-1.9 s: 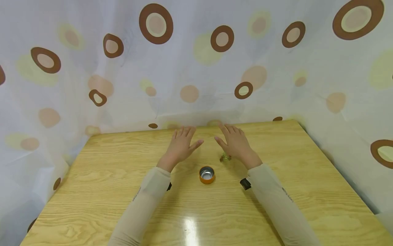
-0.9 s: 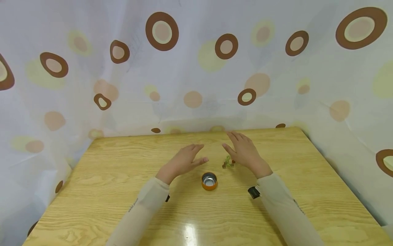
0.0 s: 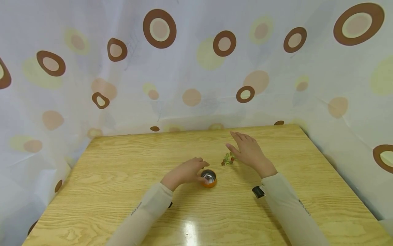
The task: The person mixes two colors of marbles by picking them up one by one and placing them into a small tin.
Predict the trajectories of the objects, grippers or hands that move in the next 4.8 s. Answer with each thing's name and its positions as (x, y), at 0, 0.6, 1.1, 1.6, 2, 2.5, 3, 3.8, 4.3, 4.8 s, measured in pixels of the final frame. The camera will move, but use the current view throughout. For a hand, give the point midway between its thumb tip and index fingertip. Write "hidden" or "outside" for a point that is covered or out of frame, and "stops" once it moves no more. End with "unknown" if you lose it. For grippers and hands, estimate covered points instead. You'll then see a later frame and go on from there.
amber glass marble: (223, 164) (223, 164) (223, 164) (223, 164) (223, 164) (223, 164) (222, 163) (218, 163) (211, 172) (209, 176)
right hand: (232, 138) (232, 140) (232, 140) (232, 143) (228, 152) (227, 160) (225, 161) (220, 162) (214, 170) (213, 174)

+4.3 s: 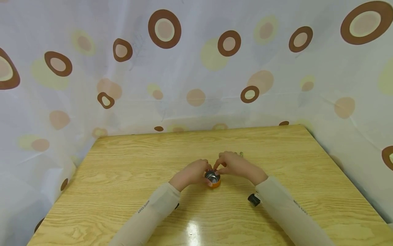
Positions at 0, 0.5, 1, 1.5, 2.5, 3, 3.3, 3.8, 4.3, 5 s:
pale green glass marble: (241, 154) (241, 154) (241, 154) (241, 154) (241, 153) (241, 151) (236, 154) (218, 171) (215, 177) hidden
right hand: (219, 170) (217, 174) (228, 158) (242, 149) (244, 151) (242, 150) (238, 152) (222, 169) (219, 174) (231, 155)

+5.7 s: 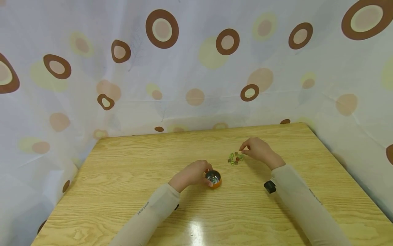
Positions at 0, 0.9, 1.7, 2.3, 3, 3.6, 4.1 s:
pale green glass marble: (241, 156) (241, 156) (243, 155) (232, 152) (215, 176) hidden hidden
right hand: (244, 151) (244, 153) (245, 152) (234, 151) (218, 174) (228, 155) (241, 151)

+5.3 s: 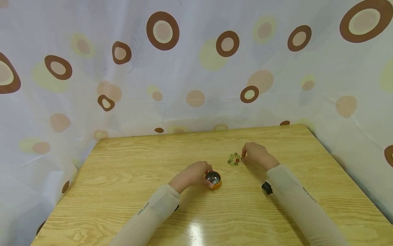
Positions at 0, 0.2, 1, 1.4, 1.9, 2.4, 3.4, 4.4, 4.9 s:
pale green glass marble: (243, 159) (243, 158) (224, 165) (217, 175) (215, 178) hidden hidden hidden hidden
pale green glass marble: (239, 157) (239, 157) (239, 157) (239, 157) (239, 157) (240, 155) (242, 153) (237, 156) (221, 169)
right hand: (245, 158) (245, 157) (228, 164) (220, 176) (219, 177) (228, 160) (245, 150) (239, 155) (224, 168)

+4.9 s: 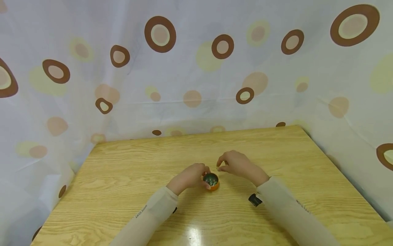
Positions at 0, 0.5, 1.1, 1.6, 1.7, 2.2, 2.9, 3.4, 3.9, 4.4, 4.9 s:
pale green glass marble: (219, 169) (214, 178) hidden hidden hidden hidden hidden hidden hidden hidden hidden
amber glass marble: (233, 156) (233, 156) (233, 156) (233, 156) (233, 156) (234, 157) (232, 155) (216, 166) (211, 178) hidden hidden
right hand: (222, 167) (216, 177) (224, 161) (235, 154) (236, 154) (236, 154) (235, 154) (220, 165) (215, 176) (223, 162) (235, 156)

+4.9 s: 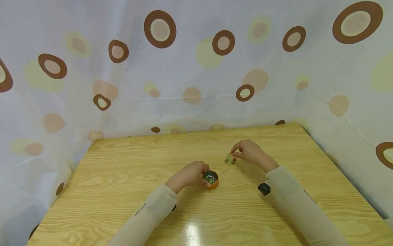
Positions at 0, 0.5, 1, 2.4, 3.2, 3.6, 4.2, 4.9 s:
reddish-brown glass marble: (235, 160) (235, 160) (235, 159) (214, 174) hidden hidden hidden hidden
right hand: (235, 154) (236, 157) (237, 158) (217, 172) (233, 152) stops

